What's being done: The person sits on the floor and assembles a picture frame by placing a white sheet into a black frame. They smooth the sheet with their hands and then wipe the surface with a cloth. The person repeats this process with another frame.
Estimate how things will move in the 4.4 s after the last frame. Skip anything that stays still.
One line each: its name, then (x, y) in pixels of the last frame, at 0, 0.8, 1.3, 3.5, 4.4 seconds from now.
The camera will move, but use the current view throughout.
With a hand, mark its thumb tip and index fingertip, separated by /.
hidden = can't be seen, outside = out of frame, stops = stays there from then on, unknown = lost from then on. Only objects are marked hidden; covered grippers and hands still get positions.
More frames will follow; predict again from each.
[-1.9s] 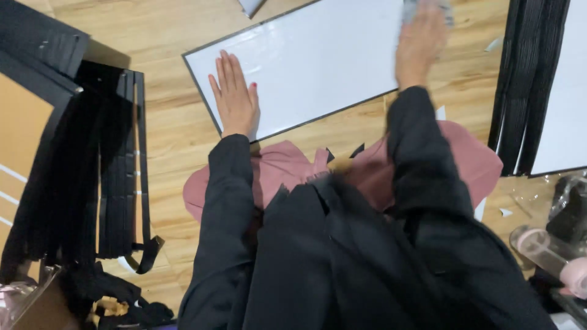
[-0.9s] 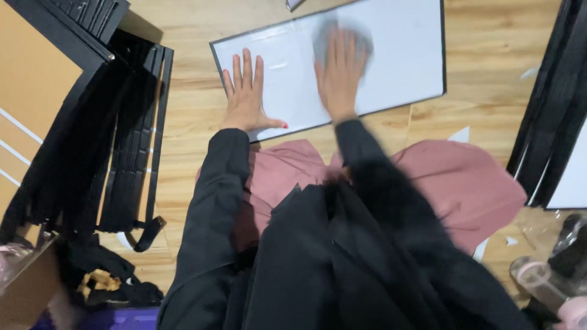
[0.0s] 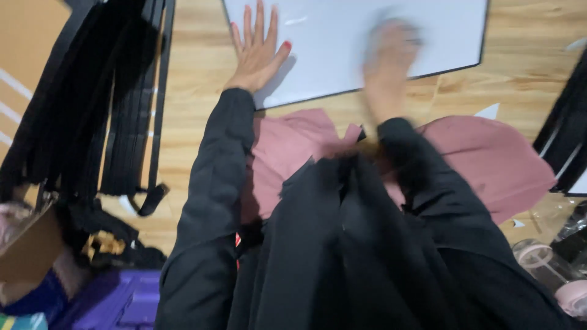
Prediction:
white-lined board with black border: (353, 39) (346, 33) (367, 27) outside outside
gray cloth: (394, 41) (469, 33) (538, 44) stops
left hand: (289, 43)/(275, 8) (279, 48)/(235, 21) (101, 28)/(38, 21) unknown
right hand: (374, 62)/(388, 29) (467, 33)/(495, 12) (575, 30)/(531, 47) outside outside

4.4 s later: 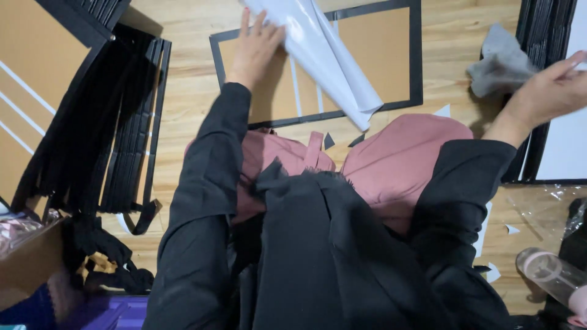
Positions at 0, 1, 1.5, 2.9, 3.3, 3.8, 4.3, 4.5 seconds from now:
glossy white sheet: (321, 55) (298, 45) (310, 17) (313, 61) (311, 64) (315, 67) (320, 71) (317, 62)
left hand: (266, 46)/(285, 27) (210, 37)/(209, 22) (210, 48)/(213, 40) (263, 75)/(239, 41) (223, 50)/(219, 45) (205, 53)/(200, 49) (225, 49)/(218, 62) (223, 45)/(218, 56)
right hand: (584, 57)/(561, 88) (377, 76)/(378, 55) (419, 23)/(410, 11) (373, 38)/(382, 13) (403, 10)/(403, 9) (452, 22)/(457, 16) (426, 11)/(433, 16) (419, 5)/(421, 9)

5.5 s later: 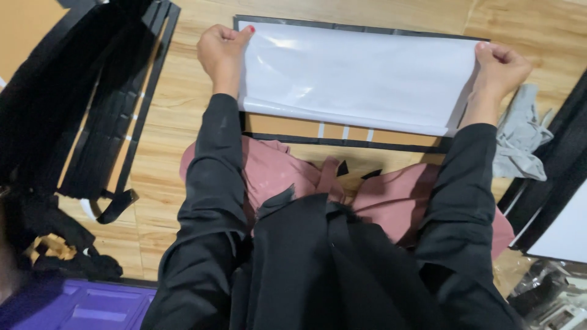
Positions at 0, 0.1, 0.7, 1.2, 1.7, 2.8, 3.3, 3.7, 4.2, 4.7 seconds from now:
left hand: (251, 28)/(239, 43) (250, 28)/(239, 42) (250, 29)/(239, 44) (249, 27)/(236, 44) (251, 28)/(237, 44) (249, 26)/(235, 45) (247, 27)/(234, 34) (234, 25)/(232, 15) (341, 101)/(350, 54) (332, 99)/(340, 55)
right hand: (480, 43)/(484, 48) (477, 44)/(486, 48) (477, 44)/(485, 50) (476, 44)/(489, 49) (477, 45)/(488, 50) (490, 47)/(496, 49) (332, 103)/(349, 56) (405, 77)/(443, 46) (368, 90)/(393, 51) (362, 88)/(389, 51)

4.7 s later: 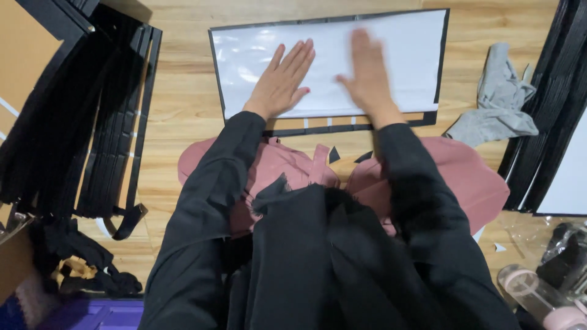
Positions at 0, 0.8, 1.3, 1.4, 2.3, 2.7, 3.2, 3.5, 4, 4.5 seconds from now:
glossy white sheet: (330, 67) (323, 77) (326, 80) (326, 79) (334, 56) stops
left hand: (308, 87)/(307, 44) (298, 138)/(293, 66) (301, 137)/(286, 66) (301, 134)/(283, 67) (303, 106)/(282, 39) (282, 106)/(258, 48) (350, 59)/(325, 12) (342, 68)/(331, 36) (261, 78)/(229, 69) (312, 56)/(300, 21)
right hand: (337, 73)/(354, 33) (327, 130)/(335, 78) (360, 125)/(396, 102) (363, 124)/(399, 103) (300, 59)/(326, 22) (419, 52)/(457, 40) (416, 51)/(459, 33) (420, 47)/(458, 32) (428, 53)/(465, 33) (386, 41)/(409, 16)

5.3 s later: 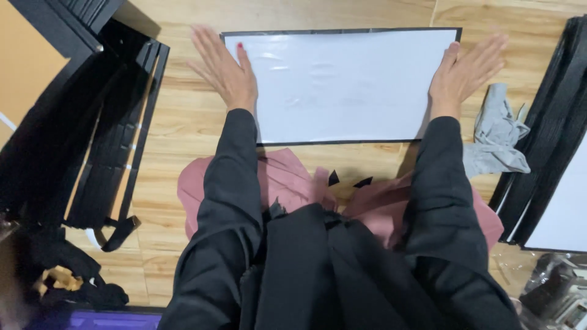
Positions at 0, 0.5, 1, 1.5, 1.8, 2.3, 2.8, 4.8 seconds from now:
gray cloth: (497, 134) (497, 134) (497, 134) (407, 113) (255, 117) (311, 105) (328, 93) (296, 103)
curled black and white strip: (114, 237) (114, 237) (114, 237) (114, 237) (114, 237) (114, 237) (114, 237) (170, 185)
left hand: (246, 42)/(215, 21) (308, 91)/(280, 51) (305, 85)/(281, 52) (259, 124)/(236, 76) (254, 133)/(233, 84) (186, 146)/(179, 121) (167, 234)/(162, 210) (81, 171)/(104, 147)
right hand: (454, 41)/(493, 31) (334, 79)/(349, 37) (481, 75)/(529, 59) (417, 109)/(420, 97) (265, 125)/(255, 108) (310, 114)/(323, 97) (326, 108)/(335, 94) (339, 117)/(347, 101)

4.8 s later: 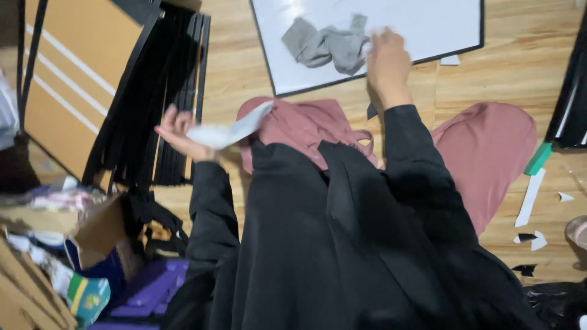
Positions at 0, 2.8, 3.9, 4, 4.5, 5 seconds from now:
gray cloth: (326, 44) (280, 41) (307, 11) outside (300, 31) (285, 41)
curled black and white strip: (229, 131) (520, 19) stops
left hand: (164, 126)/(177, 108) (282, 84)/(268, 41) (280, 84)/(265, 38) stops
right hand: (368, 48)/(374, 31) (294, 43)/(288, 19) (305, 22)/(303, 19) (305, 9)/(300, 2) (303, 38)/(294, 24) (279, 45)/(281, 47)

